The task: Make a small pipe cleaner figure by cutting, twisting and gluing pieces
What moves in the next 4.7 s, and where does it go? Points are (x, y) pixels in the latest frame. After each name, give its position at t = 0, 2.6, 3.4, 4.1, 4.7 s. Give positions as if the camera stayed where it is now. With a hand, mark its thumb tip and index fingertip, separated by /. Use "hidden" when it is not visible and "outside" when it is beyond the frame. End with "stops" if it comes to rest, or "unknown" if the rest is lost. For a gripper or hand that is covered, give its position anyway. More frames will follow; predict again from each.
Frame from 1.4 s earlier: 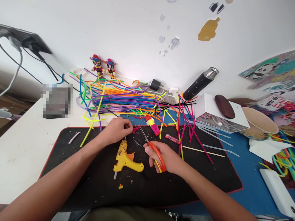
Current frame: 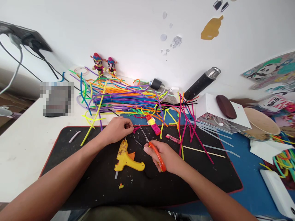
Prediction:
scissors with red and yellow handles: (151, 145) (150, 145) (148, 146) (151, 148) (157, 158)
short magenta pipe cleaner piece: (135, 128) (136, 128) (135, 127) (140, 124) (145, 126)
left hand: (132, 127)/(130, 131) (131, 127)/(130, 130) (132, 126)/(131, 131) (139, 124)/(136, 127) (145, 127)/(140, 133)
right hand: (142, 149)/(145, 151) (145, 153)/(146, 150) (140, 149)/(145, 151) (142, 150)/(143, 147) (154, 160)/(144, 151)

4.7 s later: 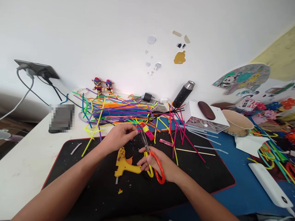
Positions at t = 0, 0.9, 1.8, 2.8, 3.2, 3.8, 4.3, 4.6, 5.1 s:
short magenta pipe cleaner piece: (139, 131) (141, 137) (141, 138) (138, 124) (140, 129) (140, 133) (139, 125) (142, 129) (142, 129)
left hand: (139, 131)/(135, 137) (141, 138)/(137, 143) (140, 139)/(136, 144) (139, 124)/(133, 130) (141, 130)/(135, 135) (142, 133)/(136, 138) (136, 122)/(132, 131) (141, 128)/(136, 134) (141, 129)/(137, 134)
right hand: (146, 155)/(140, 153) (146, 150)/(141, 152) (146, 147)/(146, 156) (152, 160)/(151, 151) (151, 158)/(150, 154) (140, 132)/(141, 135) (144, 124)/(144, 130) (146, 127)/(147, 132) (145, 128)/(144, 133)

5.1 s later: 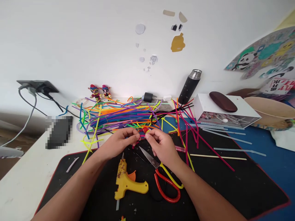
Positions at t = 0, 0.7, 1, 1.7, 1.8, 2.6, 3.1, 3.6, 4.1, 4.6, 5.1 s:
left hand: (141, 135)/(137, 142) (142, 134)/(138, 144) (143, 140)/(145, 134) (142, 135)/(138, 136) (142, 135)/(138, 136) (145, 138)/(140, 140) (141, 132)/(137, 135) (139, 134)/(138, 135) (140, 134)/(139, 136) (140, 135)/(140, 138) (143, 138)/(143, 141)
right hand: (146, 134)/(146, 139) (145, 134)/(146, 139) (146, 132)/(148, 138) (145, 133)/(146, 139) (146, 132)/(147, 138) (143, 136)/(146, 142) (146, 133)/(146, 139) (145, 136)/(145, 139) (144, 139)/(146, 141) (144, 141)/(146, 144) (144, 145)/(147, 145)

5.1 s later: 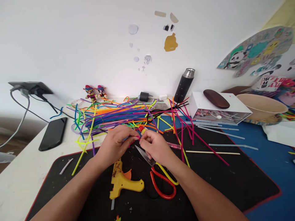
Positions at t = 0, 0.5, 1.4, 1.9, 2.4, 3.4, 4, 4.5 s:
short magenta pipe cleaner piece: (139, 138) (137, 133) (138, 131) (139, 135) (137, 131) (139, 134) (138, 136) (137, 134)
left hand: (137, 136)/(138, 138) (135, 131)/(134, 134) (137, 131)/(134, 135) (140, 134)/(136, 135) (137, 131)/(132, 135) (139, 133)/(133, 137) (138, 135)/(136, 138) (138, 131)/(133, 136)
right hand: (139, 143)/(142, 143) (139, 134)/(140, 139) (139, 133)/(141, 135) (141, 133)/(143, 136) (140, 133)/(142, 136) (141, 134)/(145, 137) (139, 142)/(142, 143) (137, 137)/(139, 139)

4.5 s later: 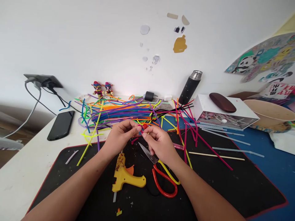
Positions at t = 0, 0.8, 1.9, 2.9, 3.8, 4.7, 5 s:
right hand: (142, 133)/(144, 136) (146, 132)/(149, 135) (145, 130)/(147, 134) (146, 129)/(147, 132) (145, 135)/(149, 137) (143, 133)/(145, 135) (146, 130)/(148, 133)

